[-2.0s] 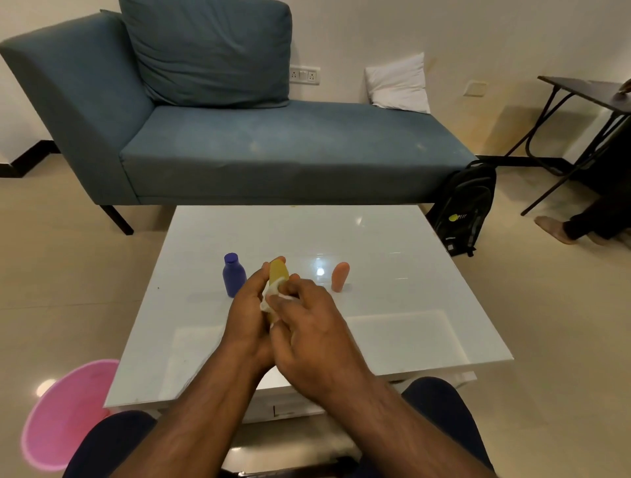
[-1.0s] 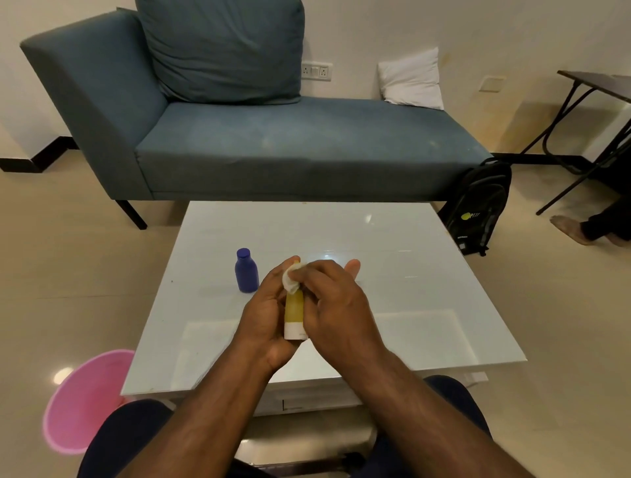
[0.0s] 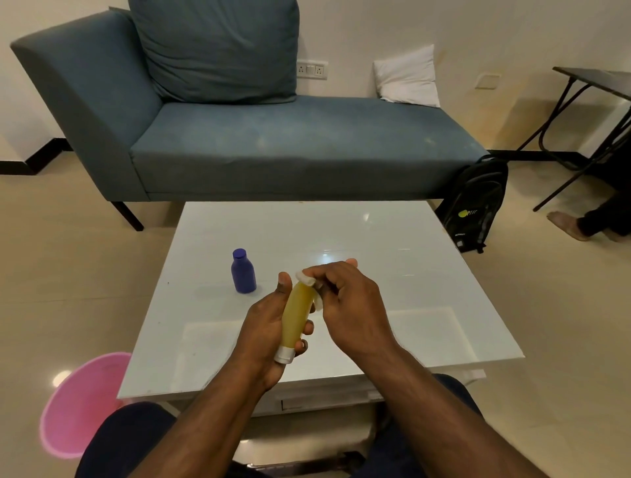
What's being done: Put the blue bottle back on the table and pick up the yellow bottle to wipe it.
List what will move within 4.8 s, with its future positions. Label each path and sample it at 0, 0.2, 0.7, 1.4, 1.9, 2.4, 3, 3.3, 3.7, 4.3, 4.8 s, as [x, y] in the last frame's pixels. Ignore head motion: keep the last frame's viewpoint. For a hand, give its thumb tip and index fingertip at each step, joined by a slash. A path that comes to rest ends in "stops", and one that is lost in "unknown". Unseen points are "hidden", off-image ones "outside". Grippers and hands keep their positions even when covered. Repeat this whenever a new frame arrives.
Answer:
yellow bottle with white cap: [295, 319] [294, 319] [296, 312] [287, 306] [282, 295] [277, 294] [276, 295] [285, 303] [285, 286] [283, 292] [290, 300]
white wipe: [308, 283] [290, 288] [309, 273] [296, 281] [286, 290] [288, 305] [287, 296] [287, 294] [280, 314] [290, 311] [290, 290]
left hand: [286, 274]/[311, 293] [288, 275]/[310, 292] [299, 277]/[307, 278] [288, 267]/[301, 272] [280, 261]/[290, 267] [273, 262]/[294, 266] [271, 255]/[292, 259] [276, 265]/[301, 264] [267, 263]/[294, 260] [270, 267]/[296, 264] [277, 265]/[302, 261]
right hand: [316, 281]/[306, 275] [304, 281]/[294, 275] [321, 271]/[309, 265] [309, 284]/[298, 276] [304, 299]/[290, 283] [305, 311]/[289, 297] [301, 305]/[287, 291] [302, 303]/[287, 287] [291, 325]/[282, 304] [301, 319]/[288, 303] [302, 294]/[294, 279]

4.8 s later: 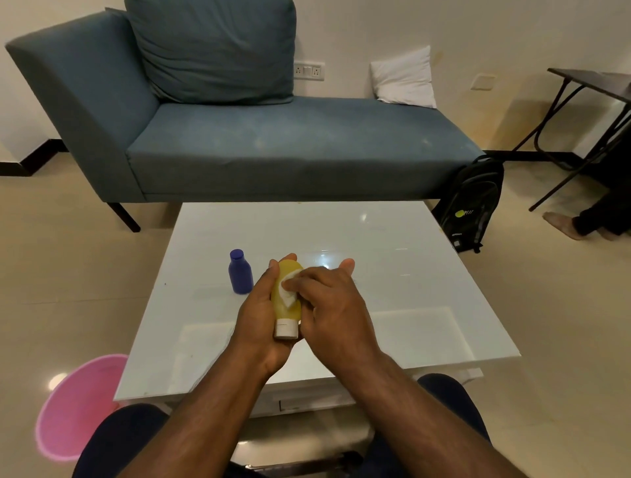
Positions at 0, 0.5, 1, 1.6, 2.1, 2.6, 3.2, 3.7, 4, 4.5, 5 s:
yellow bottle with white cap: [287, 301] [289, 275] [288, 313] [290, 315] [290, 308] [284, 301] [278, 291] [279, 300] [274, 293] [271, 290] [281, 289]
white wipe: [287, 290] [282, 287] [291, 280] [297, 283] [301, 286] [297, 292] [280, 323] [292, 311] [284, 302] [281, 298] [296, 298]
left hand: [274, 265]/[299, 261] [258, 262]/[299, 263] [264, 264]/[305, 274] [265, 267]/[302, 289] [289, 266]/[310, 275] [275, 263]/[304, 267] [268, 258]/[293, 260] [268, 259]/[287, 262] [261, 260]/[274, 265] [261, 263]/[275, 264] [272, 257]/[295, 253]
right hand: [299, 294]/[291, 279] [283, 304]/[284, 295] [294, 287]/[290, 274] [292, 289]/[285, 270] [309, 288]/[300, 283] [303, 296]/[292, 280] [293, 332]/[277, 313] [299, 324]/[289, 305] [295, 318]/[286, 302] [291, 313]/[284, 298] [303, 292]/[295, 285]

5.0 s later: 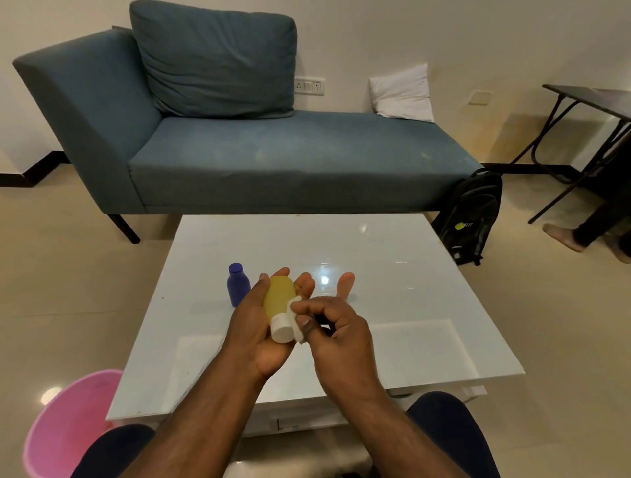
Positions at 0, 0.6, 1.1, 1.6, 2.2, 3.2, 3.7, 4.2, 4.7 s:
yellow bottle with white cap: [280, 306] [290, 313] [296, 319] [296, 316] [297, 316] [300, 306] [299, 316] [293, 290] [290, 299]
white wipe: [295, 316] [303, 292] [300, 290] [312, 292] [310, 293] [311, 290] [306, 286] [286, 304] [304, 309]
left hand: [271, 273]/[295, 269] [288, 273]/[308, 273] [288, 281]/[309, 287] [284, 281]/[305, 288] [288, 281]/[308, 291] [289, 273]/[312, 280] [293, 282]/[314, 286] [271, 267]/[302, 267] [279, 270]/[302, 279]
right hand: [302, 310]/[294, 303] [307, 290]/[301, 284] [306, 286]/[301, 277] [316, 287]/[308, 279] [315, 288]/[308, 280] [316, 290]/[306, 283] [304, 285]/[304, 273] [293, 317]/[287, 307] [309, 308]/[304, 300]

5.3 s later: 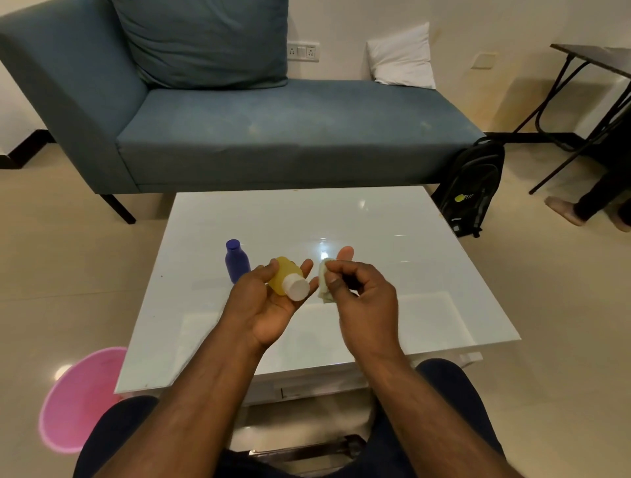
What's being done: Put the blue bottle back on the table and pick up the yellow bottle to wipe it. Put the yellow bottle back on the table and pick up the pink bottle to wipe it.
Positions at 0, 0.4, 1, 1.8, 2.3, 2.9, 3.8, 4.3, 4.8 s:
yellow bottle with white cap: [287, 278] [289, 289] [290, 284] [295, 261] stops
pink bottle: [345, 254] [345, 254] [345, 254] [345, 254] [345, 254] [345, 254] [345, 257] [339, 258] [312, 306]
white wipe: [324, 281] [315, 285] [333, 308] [333, 295] [335, 294] [338, 294] [350, 294] [355, 294] [344, 283]
left hand: [282, 262]/[290, 261] [284, 277]/[287, 278] [287, 280]/[277, 273] [295, 261]/[292, 250] [296, 262]/[292, 254] [295, 269]/[289, 246] [338, 260]/[337, 246] [333, 253]/[333, 254] [297, 293]/[315, 300]
right hand: [332, 272]/[328, 263] [323, 280]/[315, 275] [333, 303]/[331, 297] [334, 292]/[332, 287] [336, 291]/[335, 285] [338, 290]/[337, 284] [352, 289]/[351, 284] [356, 289]/[354, 284] [348, 278]/[345, 270]

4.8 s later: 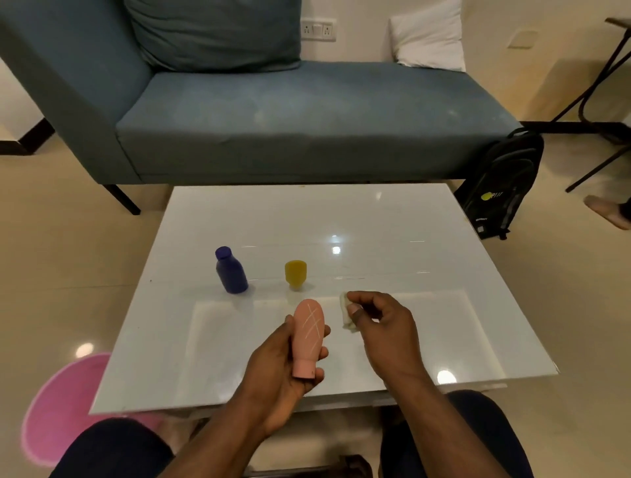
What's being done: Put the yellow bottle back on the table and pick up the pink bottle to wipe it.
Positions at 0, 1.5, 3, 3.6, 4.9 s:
pink bottle: [308, 337] [287, 392] [285, 381] [284, 404] [287, 389]
white wipe: [348, 310] [281, 391] [290, 403] [274, 377] [293, 368]
left hand: [290, 320]/[313, 326] [268, 374]/[305, 370] [264, 373]/[298, 372] [254, 367]/[302, 363] [274, 374]/[298, 362]
right hand: [353, 304]/[350, 294] [288, 404]/[278, 380] [302, 416]/[287, 397] [278, 406]/[270, 379] [303, 371]/[292, 359]

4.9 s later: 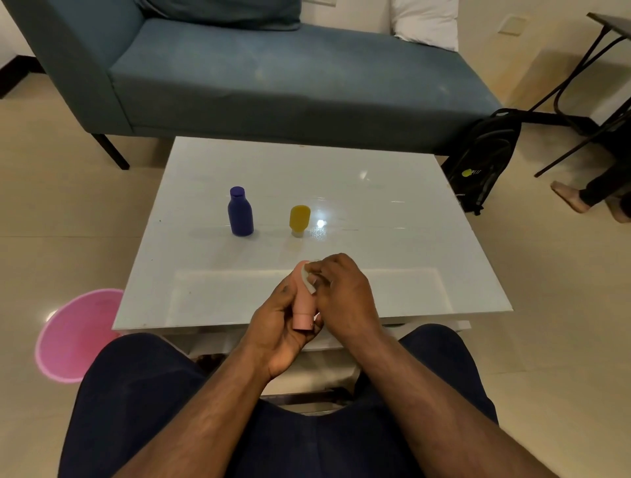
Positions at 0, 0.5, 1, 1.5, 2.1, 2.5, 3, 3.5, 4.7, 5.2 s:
pink bottle: [302, 297] [297, 291] [296, 291] [292, 303] [295, 312] [296, 308] [291, 302] [283, 299] [290, 311] [288, 289]
white wipe: [309, 278] [308, 282] [301, 277] [297, 281] [298, 282] [301, 277] [302, 284] [289, 300] [290, 298] [284, 303]
left hand: [293, 282]/[310, 278] [287, 277]/[307, 276] [288, 276]/[305, 271] [280, 274]/[309, 280] [278, 274]/[311, 289] [283, 274]/[310, 290] [280, 271]/[306, 285] [271, 273]/[303, 278] [284, 276]/[307, 272] [281, 272]/[302, 270]
right hand: [317, 280]/[308, 272] [317, 280]/[308, 272] [306, 279]/[300, 270] [303, 282]/[295, 269] [305, 287]/[294, 272] [309, 279]/[300, 260] [311, 286]/[300, 274] [297, 318]/[287, 301] [294, 305]/[286, 286] [291, 318]/[282, 301]

